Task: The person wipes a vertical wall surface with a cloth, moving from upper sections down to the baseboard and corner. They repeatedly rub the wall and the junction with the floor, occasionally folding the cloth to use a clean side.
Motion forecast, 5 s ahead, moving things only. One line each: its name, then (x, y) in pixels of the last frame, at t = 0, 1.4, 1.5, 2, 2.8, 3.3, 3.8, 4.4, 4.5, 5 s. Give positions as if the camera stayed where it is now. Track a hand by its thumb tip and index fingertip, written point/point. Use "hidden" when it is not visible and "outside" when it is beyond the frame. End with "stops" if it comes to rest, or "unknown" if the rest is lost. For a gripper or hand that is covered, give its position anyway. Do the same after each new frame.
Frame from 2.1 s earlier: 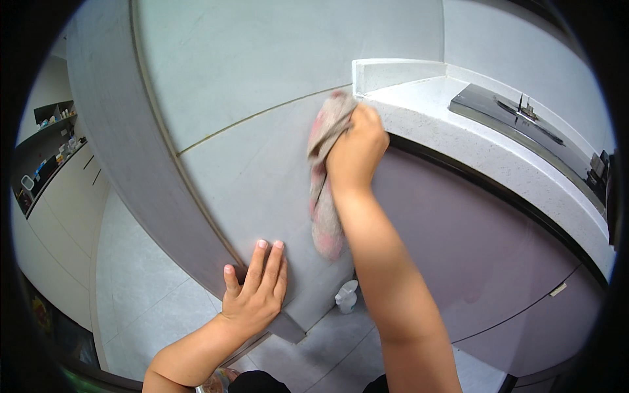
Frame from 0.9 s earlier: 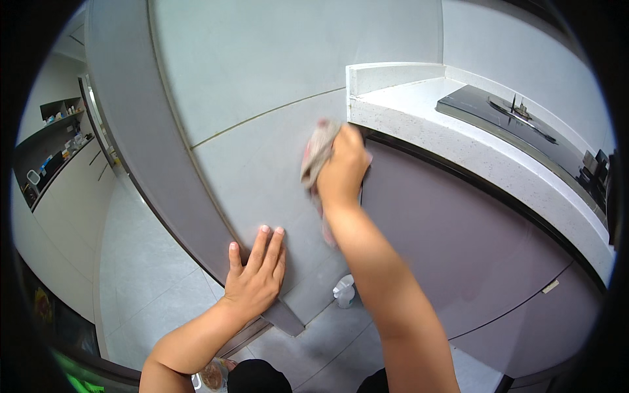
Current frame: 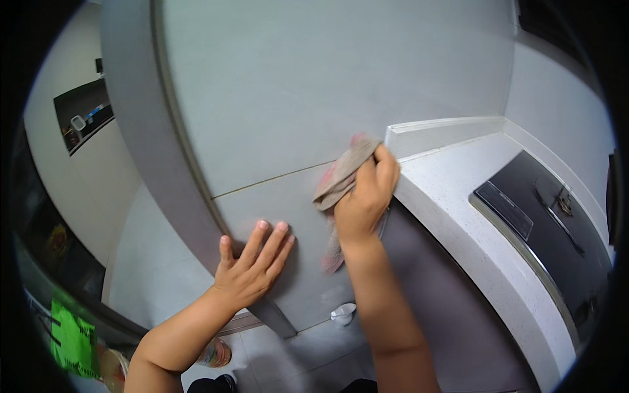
gray cloth with pink spots: (341, 185) (257, 219) (289, 223) (303, 167) (300, 211) (307, 206) (314, 239) (265, 200) (290, 242) (319, 245)
left hand: (277, 256)/(288, 237) (269, 265)/(266, 261) (270, 265)/(266, 260) (273, 264)/(268, 252) (274, 267)/(268, 255) (275, 267)/(269, 254) (267, 274)/(266, 267) (256, 281)/(256, 279) (258, 279)/(258, 276) (258, 272)/(254, 264)
right hand: (346, 160)/(359, 140) (266, 186)/(270, 176) (285, 184)/(289, 172) (302, 158)/(307, 142) (306, 163)/(309, 163) (330, 141)/(337, 149) (293, 247)/(297, 224) (244, 185)/(275, 135) (262, 237)/(296, 206) (292, 234)/(350, 207)

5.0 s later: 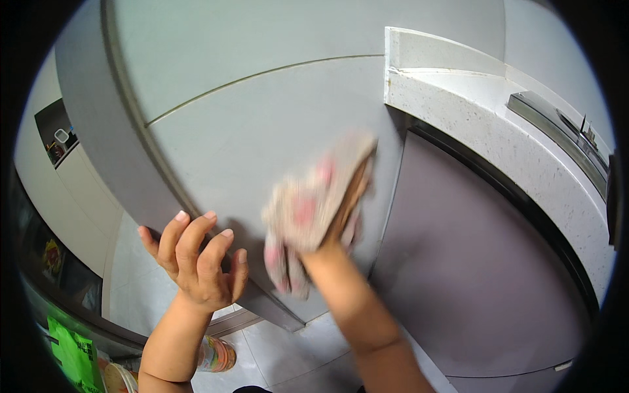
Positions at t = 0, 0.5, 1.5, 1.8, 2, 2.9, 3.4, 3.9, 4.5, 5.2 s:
gray cloth with pink spots: (314, 204) (339, 267) (353, 162) (339, 230) (353, 158) (354, 236) (359, 227) (359, 224) (363, 211) (332, 135)
left hand: (233, 248)/(224, 237) (238, 248)/(225, 235) (246, 247)/(224, 234) (251, 247)/(227, 233) (247, 246)/(225, 233) (270, 232)/(284, 206) (271, 233)/(283, 205) (270, 233)/(283, 206) (269, 233)/(280, 207) (268, 232)/(276, 210)
right hand: (277, 194)/(349, 146) (312, 251)/(355, 235) (345, 156)/(357, 138) (342, 200)/(347, 188) (355, 126)/(359, 106) (352, 217)/(359, 206) (360, 207)/(367, 194) (361, 208)/(369, 197) (373, 177)/(378, 167) (302, 114)/(353, 57)

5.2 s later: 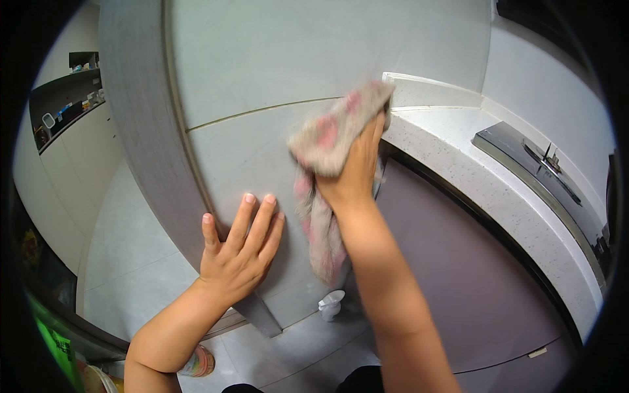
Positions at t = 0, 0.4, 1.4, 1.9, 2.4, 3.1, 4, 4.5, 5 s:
gray cloth with pink spots: (329, 157) (351, 195) (341, 226) (290, 284) (326, 267) (285, 286) (358, 352) (390, 355) (370, 343)
white spray bottle: (330, 306) (330, 306) (330, 306) (330, 306) (330, 306) (330, 306) (330, 306) (334, 307) (297, 375)
left hand: (266, 236)/(276, 217) (265, 237)/(276, 217) (258, 245)/(273, 217) (252, 245)/(271, 224) (234, 228)/(253, 209) (228, 230)/(244, 213) (326, 302)/(325, 290) (329, 311)/(330, 293) (289, 381)/(301, 367)
right hand: (306, 137)/(353, 93) (329, 176)/(363, 150) (318, 213)/(344, 194) (265, 275)/(288, 262) (295, 258)/(328, 248) (261, 288)/(279, 271) (364, 345)/(360, 348) (393, 347)/(393, 353) (373, 335)/(372, 337)

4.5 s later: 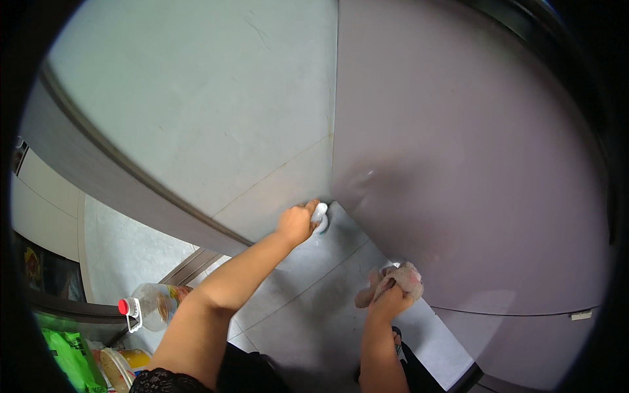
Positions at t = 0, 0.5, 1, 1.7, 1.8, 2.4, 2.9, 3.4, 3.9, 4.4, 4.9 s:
gray cloth with pink spots: (393, 283) (367, 266) (311, 210) (252, 203) (239, 181) (267, 217) (309, 200) (278, 218) (320, 218) (311, 148) (318, 206)
white spray bottle: (319, 218) (281, 311) (269, 318) stops
left hand: (315, 224)/(315, 202) (276, 319)/(286, 301) (264, 333)/(272, 318) (216, 284)/(214, 275) (200, 267)/(200, 260) (205, 237)/(217, 225) (205, 233)/(217, 215) (203, 232)/(214, 208) (238, 221)/(241, 197) stops
right hand: (397, 272)/(396, 281) (371, 255)/(370, 258) (311, 198)/(313, 192) (244, 195)/(247, 191) (214, 188)/(246, 172) (241, 214)/(244, 209) (301, 184)/(307, 180) (264, 212)/(267, 205) (310, 209)/(317, 206) (270, 160)/(281, 142) (310, 193)/(324, 187)

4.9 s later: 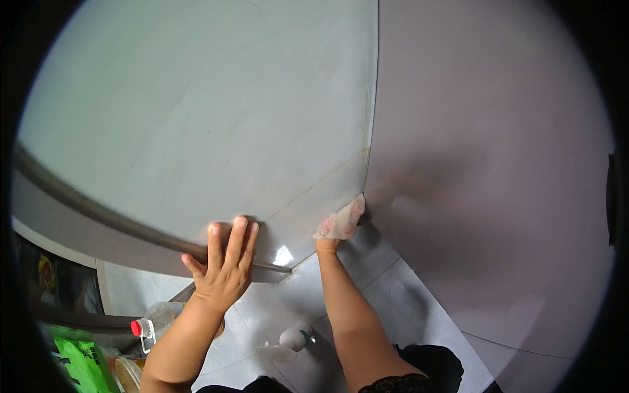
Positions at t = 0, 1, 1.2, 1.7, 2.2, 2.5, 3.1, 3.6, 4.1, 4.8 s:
gray cloth with pink spots: (342, 220) (310, 248) (315, 176) (301, 227) (301, 221) (301, 161) (299, 177) (303, 175) (318, 204) (347, 156)
left hand: (246, 247)/(251, 223) (246, 250)/(242, 226) (243, 253)/(244, 234) (248, 251)/(252, 235) (237, 257)/(248, 245) (242, 260)/(250, 251) (242, 260)/(251, 249) (242, 260)/(249, 250) (241, 258)/(249, 252) (236, 256)/(248, 247)
right hand: (333, 206)/(348, 198) (291, 242)/(305, 230) (261, 197)/(262, 187) (268, 225)/(291, 200) (270, 213)/(302, 191) (261, 172)/(305, 139) (275, 159)/(294, 146) (285, 164)/(292, 151) (308, 183)/(316, 176) (327, 141)/(341, 134)

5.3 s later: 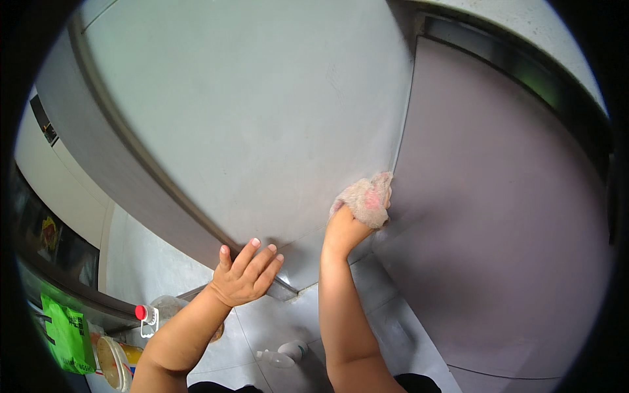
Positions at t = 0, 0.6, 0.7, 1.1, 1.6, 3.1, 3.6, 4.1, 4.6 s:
gray cloth with pink spots: (366, 198) (367, 216) (373, 188) (367, 186) (329, 124) (339, 285) (336, 282) (336, 307) (343, 295)
left hand: (263, 265)/(276, 257) (268, 267)/(278, 260) (270, 266)/(278, 259) (273, 266)/(280, 258) (272, 272)/(280, 265) (305, 278)/(307, 265) (329, 304)/(314, 274) (295, 294)/(310, 293) (297, 290)/(291, 290)
right hand: (361, 186)/(379, 177) (360, 201)/(363, 195) (363, 176)/(361, 175) (353, 170)/(385, 153) (281, 124)/(323, 82) (381, 275)/(369, 264) (346, 256)/(336, 261) (380, 256)/(384, 275) (408, 265)/(397, 262)

